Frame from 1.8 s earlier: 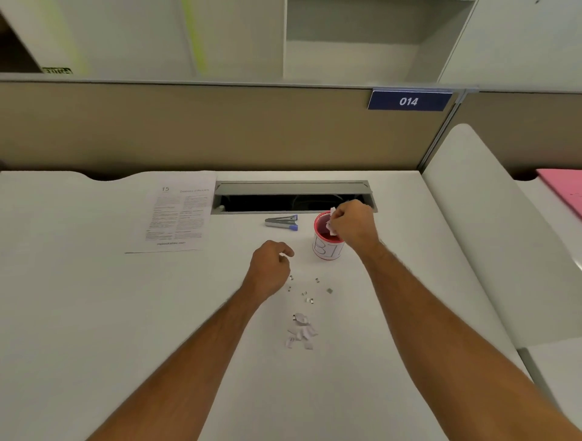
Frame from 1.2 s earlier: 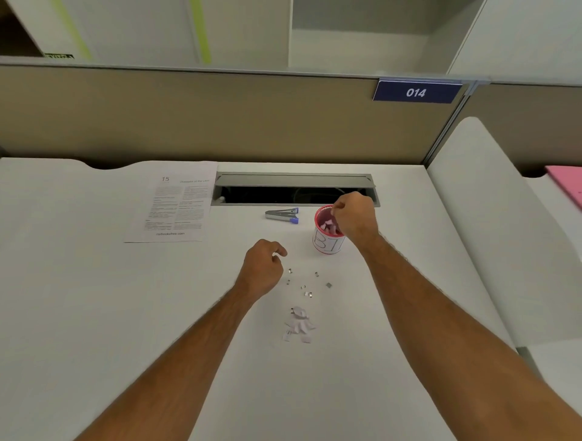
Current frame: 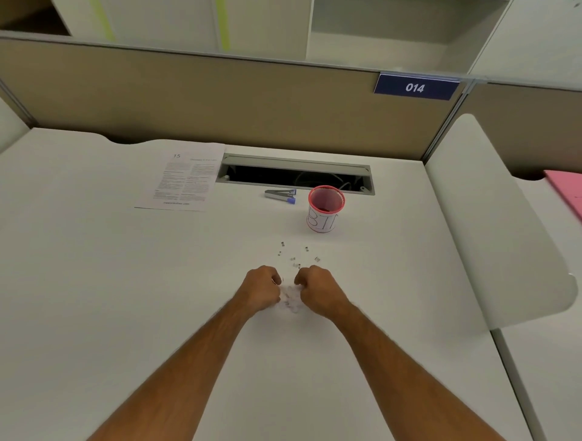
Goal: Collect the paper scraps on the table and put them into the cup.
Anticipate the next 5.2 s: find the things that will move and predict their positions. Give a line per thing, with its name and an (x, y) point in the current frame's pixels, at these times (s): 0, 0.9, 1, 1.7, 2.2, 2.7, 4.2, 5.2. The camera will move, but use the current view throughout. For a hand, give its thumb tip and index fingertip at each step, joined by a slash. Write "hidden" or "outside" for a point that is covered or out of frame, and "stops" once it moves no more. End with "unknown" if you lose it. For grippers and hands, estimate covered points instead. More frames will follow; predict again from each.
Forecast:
pile of white paper scraps: (290, 297) (293, 304) (291, 304) (297, 289) (301, 279) (328, 202) (322, 203) hidden
left hand: (269, 292)/(277, 284) (261, 272)/(271, 270) (264, 281)/(273, 284) (267, 270)/(275, 273) (270, 251)/(276, 250) (281, 219)/(288, 217) (265, 260)/(273, 264) (268, 262)/(276, 261)
right hand: (308, 291)/(297, 281) (311, 292)/(302, 294) (310, 296)/(301, 297) (297, 289)/(291, 286) (308, 270)/(306, 270) (329, 187)/(329, 186) (303, 242)/(294, 241) (307, 289)/(301, 291)

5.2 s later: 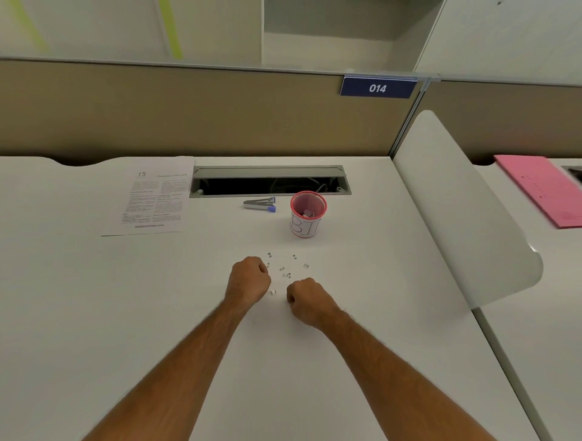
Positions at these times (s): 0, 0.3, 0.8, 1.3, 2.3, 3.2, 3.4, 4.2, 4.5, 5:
left hand: (259, 277)/(266, 275) (253, 273)/(260, 270) (251, 252)/(257, 249) (238, 247)/(245, 245) (236, 270)/(244, 265) (257, 332)/(253, 333) (259, 317)/(262, 317) (250, 255)/(255, 256) (242, 253)/(247, 255) (246, 255)/(251, 257)
right hand: (301, 298)/(295, 301) (308, 281)/(303, 284) (316, 195)/(314, 196) (301, 196)/(307, 193) (290, 201)/(287, 201) (309, 269)/(304, 252) (306, 274)/(298, 258) (272, 292)/(284, 255) (280, 272)/(278, 262) (285, 261)/(284, 261)

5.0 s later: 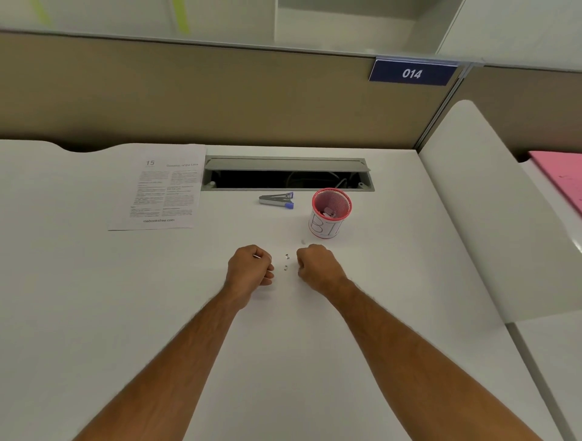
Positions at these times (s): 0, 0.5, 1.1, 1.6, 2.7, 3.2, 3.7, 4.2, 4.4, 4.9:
tiny printed paper scrap: (286, 267) (286, 267) (286, 267) (286, 267) hidden (286, 273) (286, 265) (285, 255) stops
left hand: (264, 257)/(269, 259) (266, 253)/(270, 253) (261, 244)/(268, 242) (266, 248)/(272, 246) (252, 266)/(260, 261) (256, 274)/(263, 269) (248, 274)/(254, 269) (255, 268)/(261, 263) (263, 264)/(270, 260) (268, 251)/(275, 248)
right hand: (304, 264)/(303, 263) (321, 222)/(321, 220) (323, 194)/(326, 190) (324, 184)/(323, 183) (294, 260)/(285, 251) (290, 272)/(283, 257) (288, 268)/(285, 273) (303, 252)/(300, 253) (308, 236)/(304, 236) (339, 182)/(335, 184)

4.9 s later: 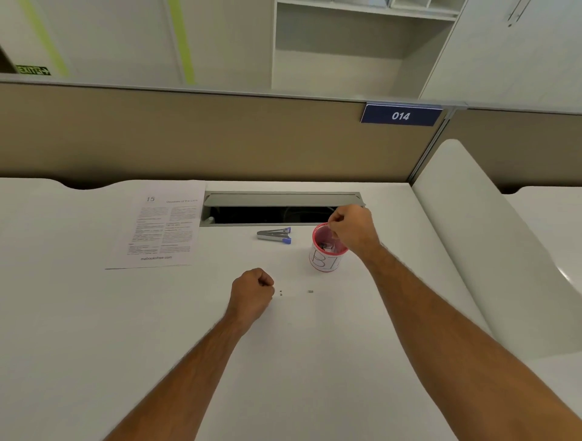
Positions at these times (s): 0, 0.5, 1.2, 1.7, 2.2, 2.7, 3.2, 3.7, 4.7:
left hand: (266, 291)/(273, 287) (258, 291)/(266, 285) (284, 309)/(286, 282) (257, 308)/(263, 286) (252, 307)/(259, 289) (259, 307)/(266, 290) (257, 302)/(264, 286) (261, 293)/(268, 279) (257, 302)/(267, 287)
right hand: (335, 220)/(332, 221) (327, 216)/(324, 216) (306, 297)/(301, 293) (296, 296)/(294, 294) (315, 293)/(308, 295) (304, 303)/(298, 303) (311, 305)/(302, 298) (331, 240)/(333, 226) (298, 309)/(294, 308)

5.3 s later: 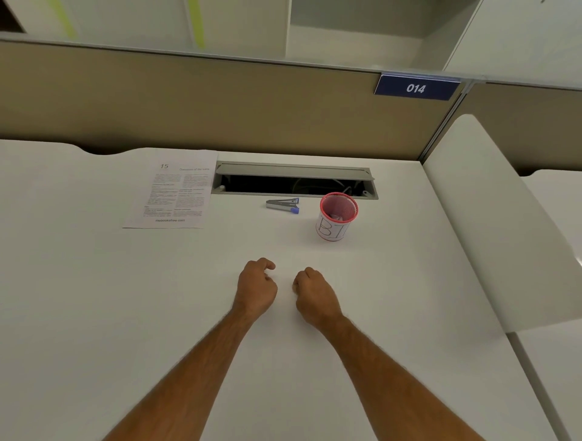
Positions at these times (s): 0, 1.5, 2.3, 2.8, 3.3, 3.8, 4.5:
left hand: (261, 278)/(272, 266) (253, 277)/(264, 263) (255, 280)/(267, 267) (251, 280)/(263, 265) (244, 279)/(257, 264) (243, 281)/(256, 265) (257, 269)/(267, 254)
right hand: (305, 288)/(299, 286) (301, 287)/(291, 282) (306, 290)/(298, 291) (295, 283)/(301, 281) (314, 274)/(305, 268) (298, 279)/(295, 277) (312, 243)/(307, 242)

